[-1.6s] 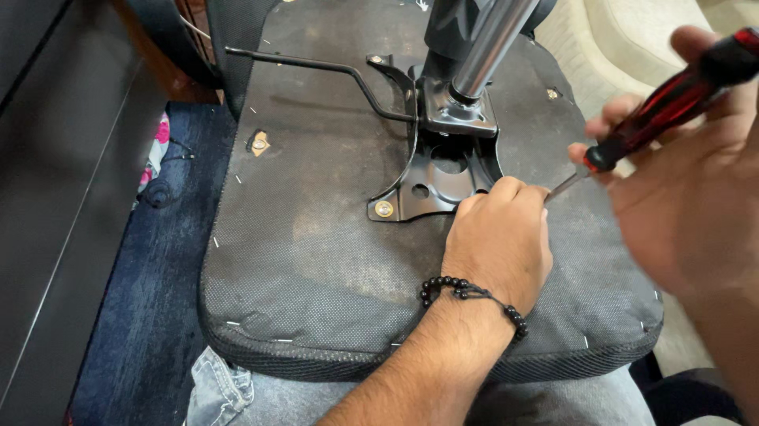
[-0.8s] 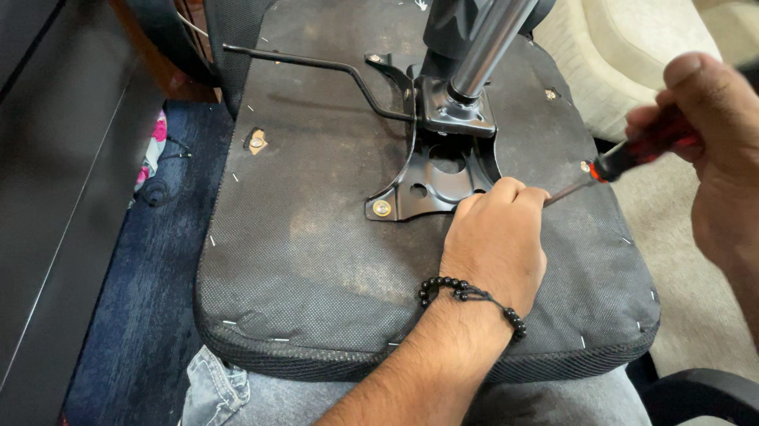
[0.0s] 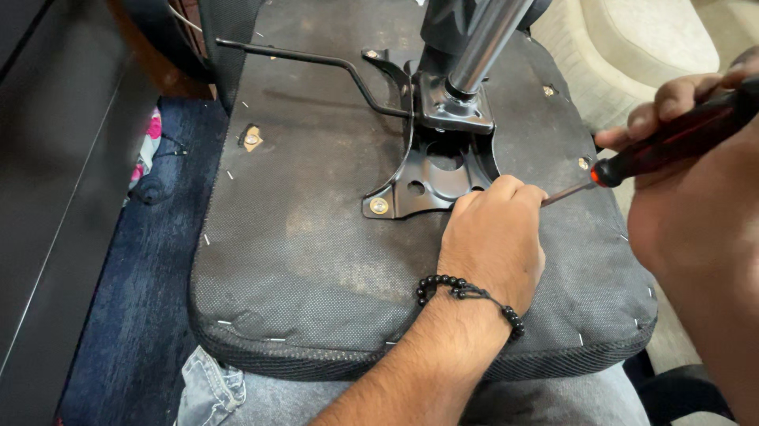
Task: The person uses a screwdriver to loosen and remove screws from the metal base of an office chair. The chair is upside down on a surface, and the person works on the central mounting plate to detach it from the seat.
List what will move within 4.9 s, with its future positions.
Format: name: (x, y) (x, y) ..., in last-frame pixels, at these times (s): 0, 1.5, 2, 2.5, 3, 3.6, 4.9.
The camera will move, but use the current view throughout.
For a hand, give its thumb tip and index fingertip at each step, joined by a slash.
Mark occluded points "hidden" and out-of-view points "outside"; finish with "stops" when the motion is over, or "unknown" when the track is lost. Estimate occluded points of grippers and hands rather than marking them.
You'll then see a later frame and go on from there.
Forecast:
red and black screwdriver: (659, 147) (635, 111) (642, 125) (632, 106) (646, 137) (655, 122) (682, 152)
left hand: (525, 223)/(541, 200) (520, 223)/(533, 192) (522, 222)/(536, 194) (534, 219)/(538, 198) (542, 223)/(540, 207) (558, 201)/(562, 184) (571, 213)/(564, 197)
right hand: (757, 130)/(710, 132) (737, 44)/(696, 67) (736, 57)/(691, 92) (742, 38)/(684, 71) (738, 80)/(706, 75) (742, 62)/(677, 107) (758, 109)/(701, 118)

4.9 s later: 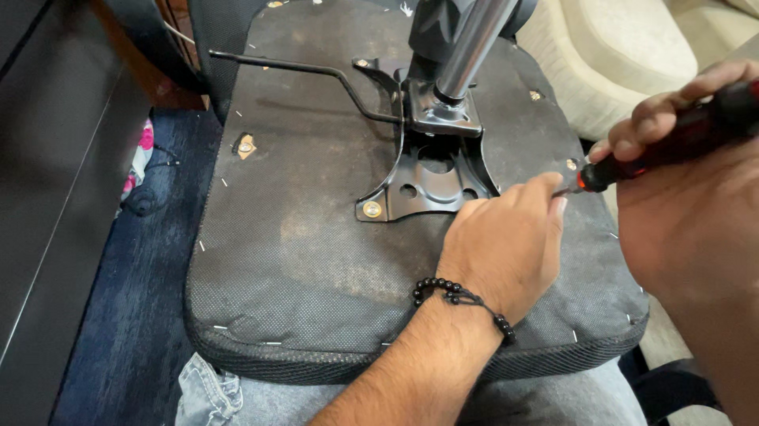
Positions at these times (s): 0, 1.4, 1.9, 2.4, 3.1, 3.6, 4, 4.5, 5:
red and black screwdriver: (664, 144) (618, 113) (627, 124) (627, 121) (631, 150) (627, 128) (621, 120) (627, 126) (633, 139)
left hand: (560, 207)/(553, 192) (551, 191)/(538, 191) (552, 199)/(533, 200) (547, 200)/(537, 198) (558, 202)/(545, 197) (551, 197)/(540, 200) (546, 202)/(531, 202) (549, 203)/(535, 200) (548, 208)/(526, 203)
right hand: (736, 100)/(682, 111) (657, 116)/(641, 89) (620, 134)/(622, 117) (624, 134)/(639, 121) (614, 132)/(619, 126) (633, 140)/(634, 124) (625, 136)/(620, 124) (644, 126)/(620, 116) (632, 138)/(636, 121)

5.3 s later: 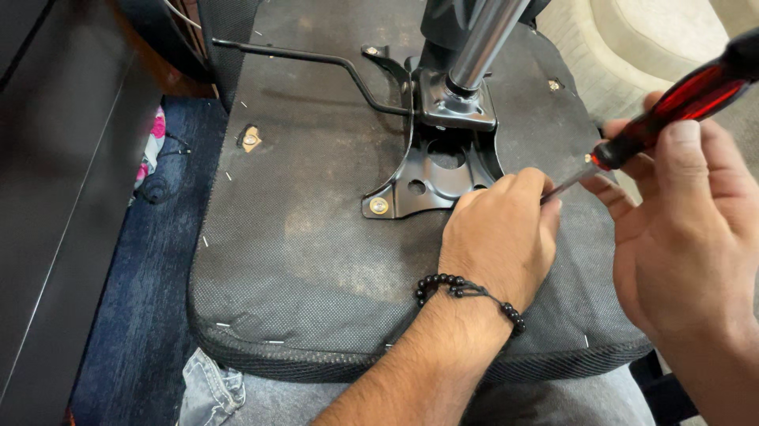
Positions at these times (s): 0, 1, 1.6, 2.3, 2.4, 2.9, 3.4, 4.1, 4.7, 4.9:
red and black screwdriver: (650, 125) (660, 129) (663, 152) (655, 158) (652, 127) (655, 132) (637, 99) (635, 98) (642, 102) (656, 122)
right hand: (684, 124)/(655, 113) (656, 155)/(637, 133) (644, 123)/(618, 155) (613, 116)/(606, 171) (628, 102)/(595, 147) (581, 148)/(596, 156) (595, 158)/(579, 131) (603, 150)/(597, 118) (621, 146)/(598, 128) (606, 142)/(608, 127)

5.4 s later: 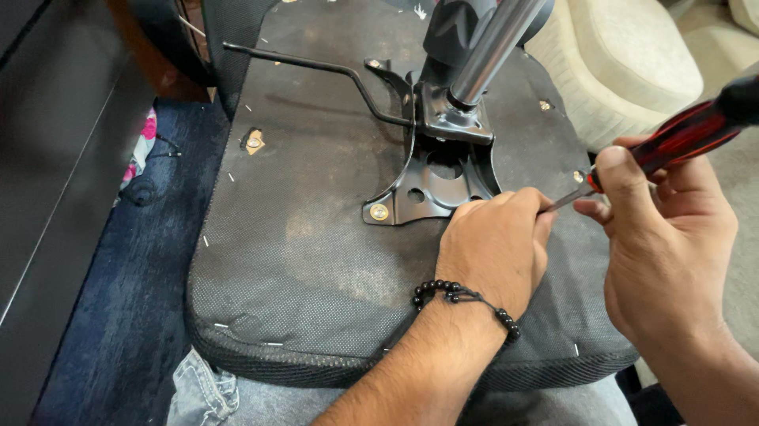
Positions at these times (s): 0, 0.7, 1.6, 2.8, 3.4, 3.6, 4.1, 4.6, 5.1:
red and black screwdriver: (655, 150) (679, 173) (612, 158) (631, 159) (624, 143) (624, 144) (625, 140) (635, 166) (637, 142)
left hand: (556, 215)/(545, 214) (555, 221)/(547, 218) (547, 220)/(537, 222) (531, 226)/(546, 201) (533, 220)/(538, 203) (540, 217)/(539, 206) (542, 215)/(538, 207) (547, 218)/(540, 215) (540, 219)/(537, 210)
right hand: (616, 155)/(624, 142) (685, 167)/(654, 161) (613, 192)/(625, 149) (626, 148)/(631, 133) (637, 139)/(625, 134) (644, 144)/(637, 118) (674, 149)/(648, 130) (702, 151)/(645, 145) (723, 137)/(647, 114)

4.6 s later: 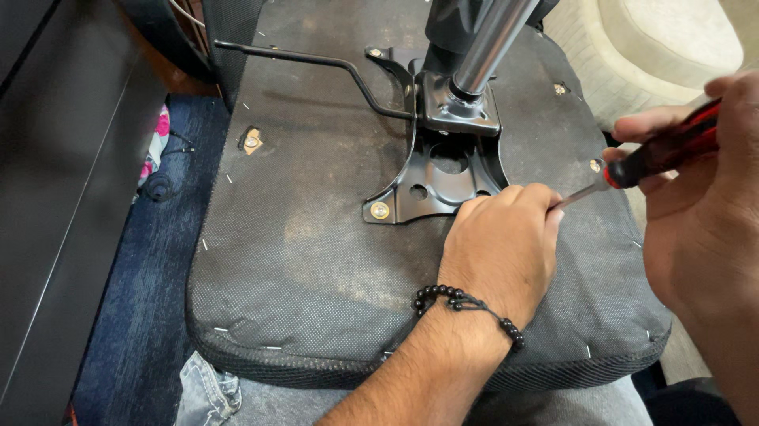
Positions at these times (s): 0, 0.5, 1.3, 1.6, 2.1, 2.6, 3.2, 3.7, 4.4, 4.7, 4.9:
red and black screwdriver: (664, 150) (666, 122) (662, 130) (661, 129) (665, 130) (672, 152) (656, 128) (655, 116) (665, 128) (650, 126) (670, 148)
left hand: (562, 210)/(555, 206) (555, 212)/(552, 201) (553, 215)/(548, 208) (551, 217)/(547, 208) (548, 217)/(551, 196) (558, 216)/(551, 204) stops
right hand: (745, 131)/(676, 125) outside/(679, 90) (751, 89)/(685, 124) outside/(695, 99) outside/(725, 73) outside/(731, 86) (710, 46)/(696, 50) outside/(696, 59) outside/(718, 77) (735, 65)/(690, 62) (756, 48)/(693, 92)

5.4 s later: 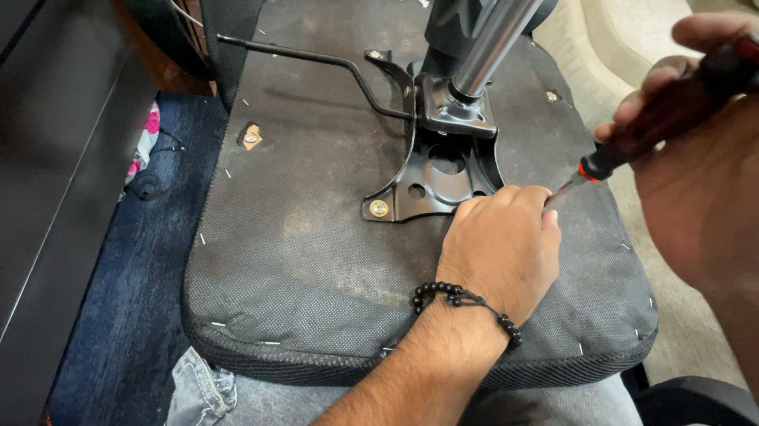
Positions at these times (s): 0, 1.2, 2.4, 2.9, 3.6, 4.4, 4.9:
red and black screwdriver: (650, 123) (658, 153) (661, 126) (665, 136) (656, 127) (657, 133) (661, 139)
right hand: (758, 88)/(693, 86) (706, 67)/(657, 115) (722, 79)/(655, 136) (577, 170)/(592, 155) (615, 180)/(591, 150) (593, 180)/(599, 153) (591, 179)/(591, 164)

